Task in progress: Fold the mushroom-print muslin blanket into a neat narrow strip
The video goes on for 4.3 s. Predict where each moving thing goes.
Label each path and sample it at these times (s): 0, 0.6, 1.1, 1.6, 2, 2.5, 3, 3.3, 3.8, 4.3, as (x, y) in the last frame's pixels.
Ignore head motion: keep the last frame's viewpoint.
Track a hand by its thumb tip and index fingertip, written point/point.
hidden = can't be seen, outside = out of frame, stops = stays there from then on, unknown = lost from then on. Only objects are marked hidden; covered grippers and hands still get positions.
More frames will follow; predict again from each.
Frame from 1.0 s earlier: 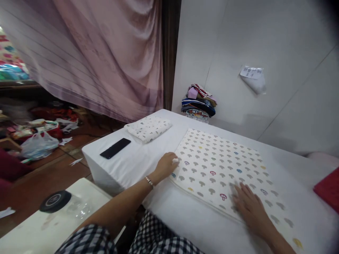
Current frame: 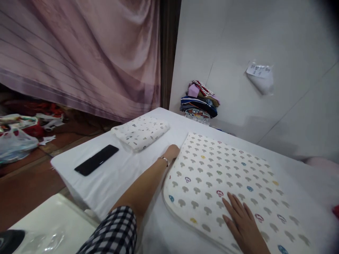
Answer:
mushroom-print muslin blanket: (228, 176) (225, 177) (224, 177) (223, 177) (224, 177) (222, 176) stops
right hand: (225, 220)/(222, 200) (227, 220)/(223, 200) (227, 219)/(223, 200) (227, 219)/(223, 200) (227, 219)/(223, 201) (207, 170)/(206, 168) (189, 150)/(189, 151) (190, 151)/(189, 150) (187, 149)/(187, 148) (185, 150)/(185, 150)

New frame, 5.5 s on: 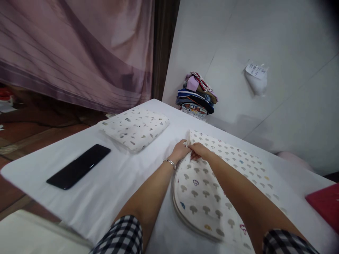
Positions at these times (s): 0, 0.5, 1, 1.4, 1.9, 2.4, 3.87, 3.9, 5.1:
mushroom-print muslin blanket: (226, 175) (227, 176) (226, 176) (227, 176) (226, 176) (227, 176) (229, 178) (229, 178) (219, 179)
left hand: (189, 150)/(187, 141) (184, 149)/(184, 140) (185, 148)/(185, 142) (187, 148)/(184, 142) (184, 149)/(184, 141) (187, 146)/(185, 141) (183, 146)/(183, 141) stops
right hand: (187, 146)/(189, 149) (188, 147)/(191, 150) (188, 148)/(189, 151) (188, 150)/(189, 151) (189, 151)/(190, 150) (187, 149)/(187, 149) (186, 154)/(183, 150) (187, 154)/(183, 149) (204, 158)/(201, 154)

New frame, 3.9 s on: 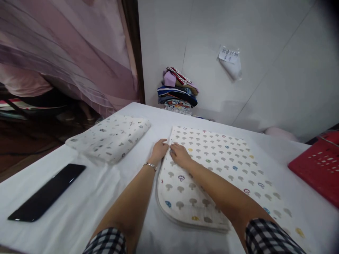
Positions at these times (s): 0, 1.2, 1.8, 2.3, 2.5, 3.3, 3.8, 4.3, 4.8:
mushroom-print muslin blanket: (215, 167) (207, 169) (204, 169) (202, 168) (202, 169) (211, 162) stops
right hand: (171, 153)/(168, 149) (188, 153)/(186, 149) (245, 164)/(246, 157) (226, 147)/(227, 142) (223, 141)/(223, 136) (186, 130)/(184, 126) (180, 128)/(177, 128) (176, 128)/(176, 124) (171, 133)/(171, 130)

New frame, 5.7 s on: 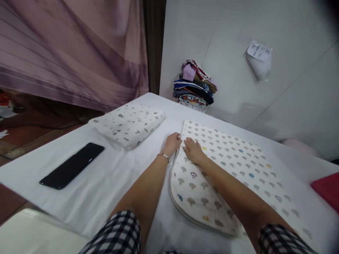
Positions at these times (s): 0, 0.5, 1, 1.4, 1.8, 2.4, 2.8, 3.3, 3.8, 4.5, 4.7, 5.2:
mushroom-print muslin blanket: (221, 164) (222, 165) (227, 167) (229, 170) stops
left hand: (180, 140)/(181, 135) (181, 141)/(181, 136) (180, 139)/(181, 140) (175, 150)/(176, 153) (178, 152)/(178, 154) (176, 153)/(177, 153) (179, 151)/(177, 152) (178, 150)/(178, 148) (179, 151)/(179, 146) (177, 151)/(177, 149) stops
right hand: (184, 148)/(184, 141) (182, 155)/(182, 146) (180, 156)/(180, 147) (180, 156)/(179, 148) (181, 156)/(179, 148) (181, 157)/(182, 147) (180, 156)/(180, 147) (181, 157)/(178, 147) (181, 157)/(180, 144) (183, 157)/(182, 143) (184, 159)/(182, 146) (183, 151)/(182, 145)

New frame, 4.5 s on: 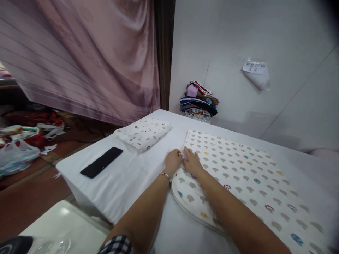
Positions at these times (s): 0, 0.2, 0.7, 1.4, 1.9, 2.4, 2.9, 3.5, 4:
mushroom-print muslin blanket: (230, 173) (231, 173) (230, 175) (230, 175) (240, 182) (247, 189) (241, 185) (224, 170) (224, 170)
left hand: (180, 155)/(181, 153) (181, 155)/(181, 155) (180, 154)/(182, 156) (179, 154)/(181, 156) (173, 164)/(174, 166) (177, 184)/(173, 186) (172, 185)/(170, 185) unknown
right hand: (185, 160)/(185, 148) (186, 162)/(185, 150) (185, 155)/(185, 151) (183, 169)/(181, 160) (192, 215)/(187, 196) (191, 217)/(184, 201) (233, 240)/(221, 220) outside outside

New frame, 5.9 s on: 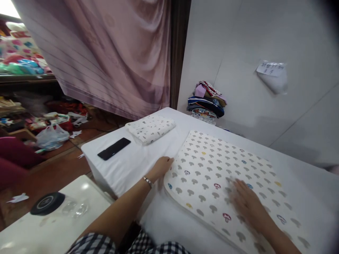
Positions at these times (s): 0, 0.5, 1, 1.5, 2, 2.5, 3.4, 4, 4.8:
mushroom-print muslin blanket: (226, 174) (225, 172) (220, 169) (220, 168) (219, 168) stops
left hand: (173, 159)/(171, 168) (174, 154)/(174, 161) (178, 150)/(179, 155) stops
right hand: (235, 197)/(233, 183) (188, 155)/(184, 153) (184, 150)/(180, 149) (184, 150)/(181, 152) (183, 149)/(179, 151) (184, 150)/(180, 151) (185, 149)/(181, 152) (187, 149)/(182, 151) (183, 149)/(179, 152)

